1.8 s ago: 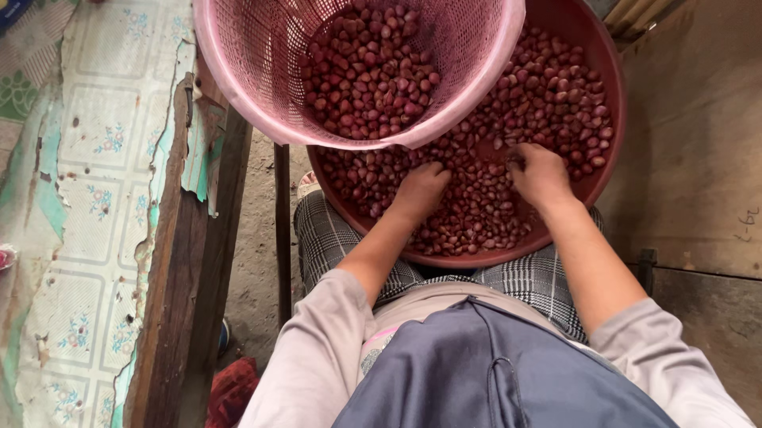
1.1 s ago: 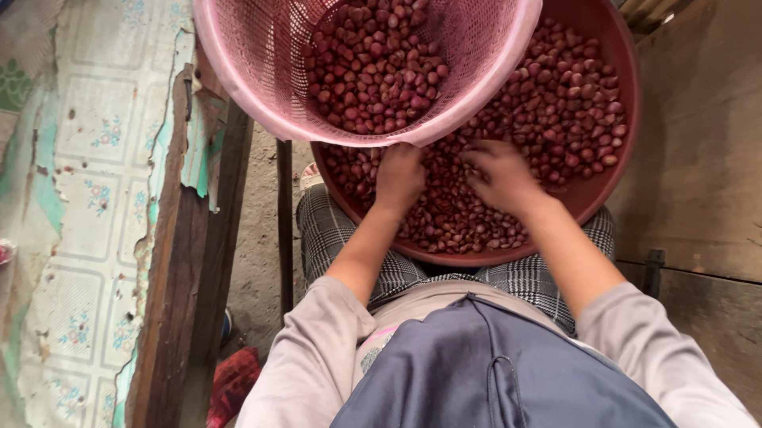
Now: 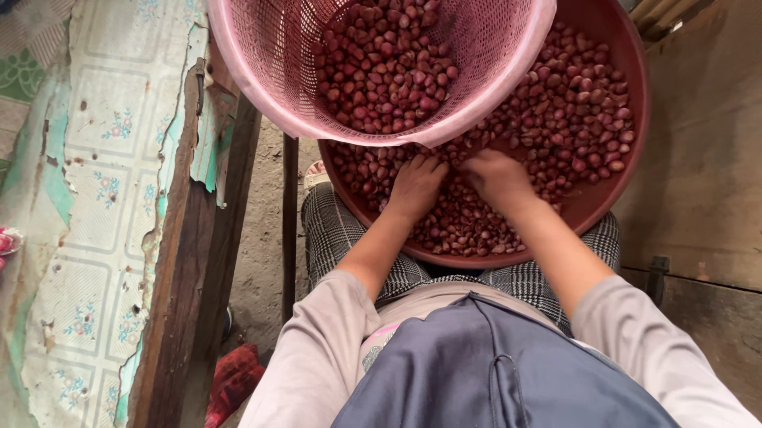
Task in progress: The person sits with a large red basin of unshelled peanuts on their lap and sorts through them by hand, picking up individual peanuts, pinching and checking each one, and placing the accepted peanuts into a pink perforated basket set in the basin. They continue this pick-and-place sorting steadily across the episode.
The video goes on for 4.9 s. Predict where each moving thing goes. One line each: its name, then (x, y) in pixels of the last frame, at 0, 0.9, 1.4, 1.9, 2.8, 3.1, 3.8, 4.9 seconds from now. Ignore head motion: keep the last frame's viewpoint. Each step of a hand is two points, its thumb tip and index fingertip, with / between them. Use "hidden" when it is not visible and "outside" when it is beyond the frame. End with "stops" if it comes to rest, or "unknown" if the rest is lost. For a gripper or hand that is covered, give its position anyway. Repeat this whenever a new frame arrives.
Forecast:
handful of reddish peanuts: hidden hidden hidden hidden (478, 193) (466, 202) stops
left hand: (435, 179)/(445, 168) (454, 173)/(454, 164) (476, 177)/(480, 169) (464, 174)/(470, 166) (469, 166)/(482, 184) (469, 172)/(468, 190) (461, 174)/(462, 190) (466, 171)/(476, 186)
right hand: (471, 177)/(464, 168) (470, 165)/(468, 163) (578, 175)/(585, 168) (560, 169)/(571, 153) (585, 143)/(593, 124) (543, 171)/(547, 149) (543, 135)/(554, 131) (523, 138)/(523, 120)

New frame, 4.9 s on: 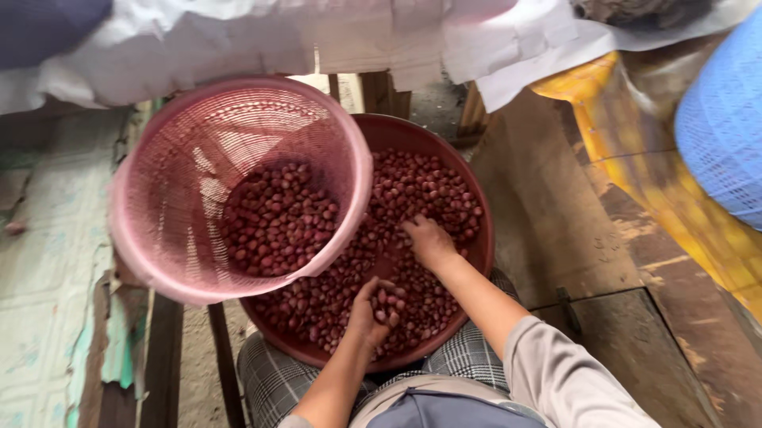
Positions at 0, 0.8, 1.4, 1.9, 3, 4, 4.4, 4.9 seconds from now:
handful of reddish peanuts: (386, 306) (387, 306) (388, 305) (385, 304) (381, 303) (410, 271) (292, 184) hidden
left hand: (376, 277)/(388, 286) (378, 286)/(386, 287) (381, 282)/(385, 289) (379, 278)/(376, 293) (371, 279)/(375, 289) (388, 258)/(400, 251) (261, 174)/(275, 164) (383, 257)/(389, 249)
right hand: (406, 237)/(401, 224) (439, 239)/(441, 229) (439, 261)/(442, 247) (421, 245)/(425, 236) (408, 224)/(411, 224) (427, 250)/(412, 244) (355, 138)/(337, 117) (401, 248)/(408, 234)

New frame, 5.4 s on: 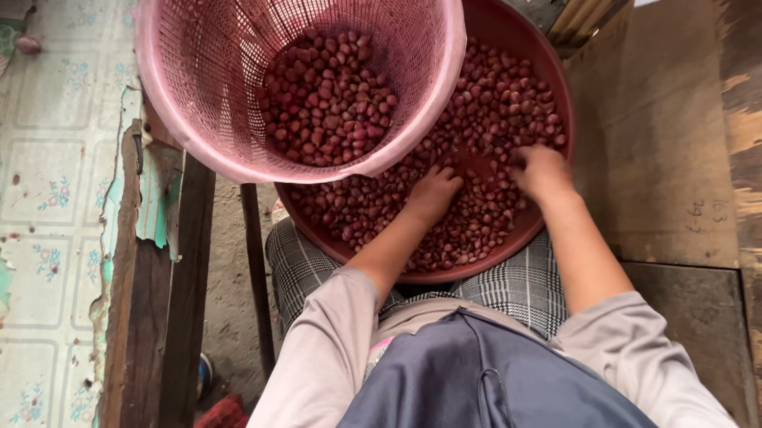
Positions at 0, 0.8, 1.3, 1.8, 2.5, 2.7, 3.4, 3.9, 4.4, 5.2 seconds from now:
handful of reddish peanuts: hidden hidden (469, 190) (458, 212) (452, 220) (455, 214) (432, 229) stops
left hand: (450, 190)/(460, 181) (454, 205)/(468, 195) (471, 181)/(474, 170) (461, 178)/(471, 188) (460, 182)/(462, 187) (454, 186)/(459, 189) (428, 194)/(428, 217) (434, 198)/(435, 218) (438, 199)/(448, 208) (436, 200)/(445, 208)
right hand: (509, 172)/(515, 150) (507, 197)/(503, 180) (539, 165)/(515, 165) (467, 193)/(464, 183) (477, 205)/(477, 200) (476, 201)/(477, 196) (513, 181)/(504, 169) (520, 161)/(516, 153) (516, 171)/(511, 163) (497, 176)/(503, 169)

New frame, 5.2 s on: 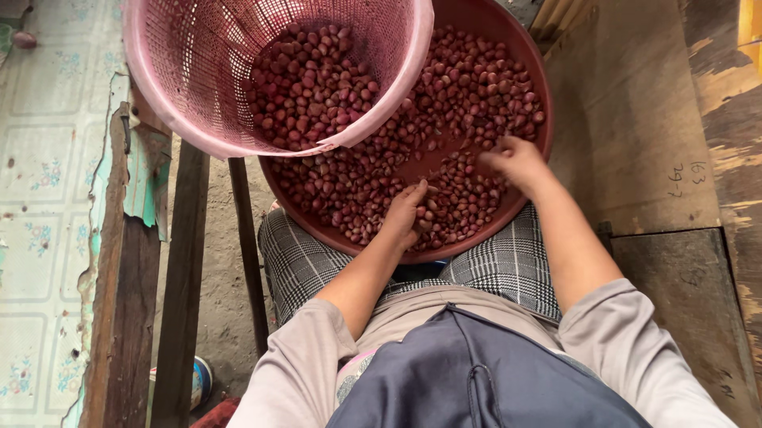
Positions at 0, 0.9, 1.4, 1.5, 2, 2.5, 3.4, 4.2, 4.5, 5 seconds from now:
handful of reddish peanuts: (423, 218) hidden hidden hidden (444, 200) (456, 177) hidden hidden hidden hidden
single pinkish peanut: hidden hidden hidden hidden hidden hidden hidden (463, 164) (492, 159) hidden
left hand: (422, 183)/(432, 192) (463, 196)/(473, 186) (463, 196)/(475, 184) (466, 197)/(473, 192) (451, 179)/(458, 178) (437, 158)/(453, 154) (444, 125)/(455, 108) (448, 163)/(448, 159) (486, 169)/(482, 166) (490, 173)/(490, 168)
right hand: (479, 154)/(485, 148) (489, 209)/(488, 198) (496, 184)/(490, 174) (486, 181)/(480, 175) (496, 159)/(482, 163) (474, 162)/(462, 150) (492, 157)/(488, 139) (472, 167)/(462, 154) (496, 163)/(490, 162) (730, 34)/outside

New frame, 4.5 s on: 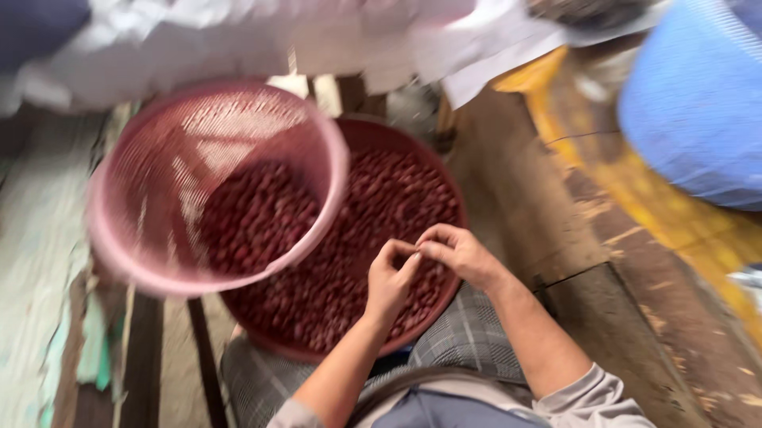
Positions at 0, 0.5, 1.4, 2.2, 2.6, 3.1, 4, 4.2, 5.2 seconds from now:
handful of reddish peanuts: hidden hidden hidden (393, 268) (379, 280) (377, 284) hidden hidden hidden
left hand: (418, 256)/(414, 254) (422, 258)/(422, 254) (399, 267)/(398, 272) (378, 263)/(388, 261) (368, 274)/(385, 263) (374, 268)/(382, 264) (377, 261)/(376, 249) (373, 260)/(381, 249) (391, 244)/(394, 236)
right hand: (424, 250)/(420, 249) (510, 158)/(519, 92) (411, 268)/(410, 269) (411, 262)/(402, 239) (410, 257)/(407, 247) (418, 225)/(419, 215) (412, 253)/(403, 246) (432, 222)/(425, 213) (412, 233)/(419, 225)

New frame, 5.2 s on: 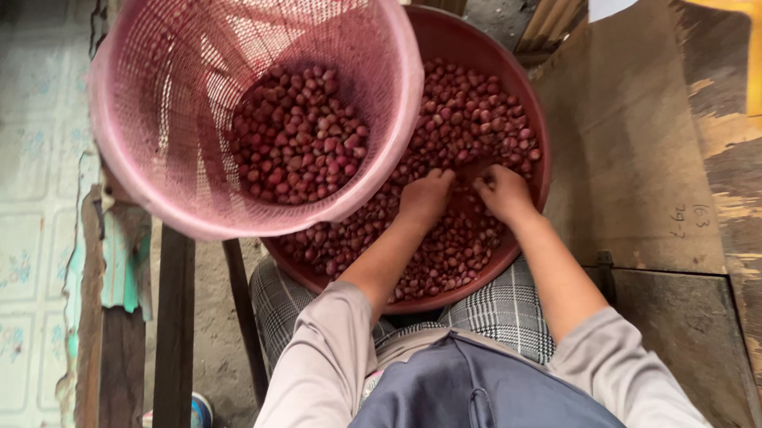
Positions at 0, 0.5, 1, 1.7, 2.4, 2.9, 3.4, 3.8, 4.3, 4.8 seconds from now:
left hand: (445, 189)/(450, 178) (447, 182)/(449, 178) (430, 198)/(431, 198) (471, 218)/(465, 216) (474, 200)/(458, 202) (447, 242)/(443, 222) (387, 237)/(383, 226) (393, 234)/(385, 221) (415, 216)/(413, 204) (399, 208)/(400, 194)
right hand: (474, 180)/(483, 171) (485, 194)/(493, 187) (460, 202)/(451, 197) (474, 194)/(471, 201) (482, 136)/(460, 160) (527, 150)/(525, 133) (459, 208)/(461, 189) (453, 226)/(460, 205) (414, 218)/(424, 201) (457, 207)/(468, 201)

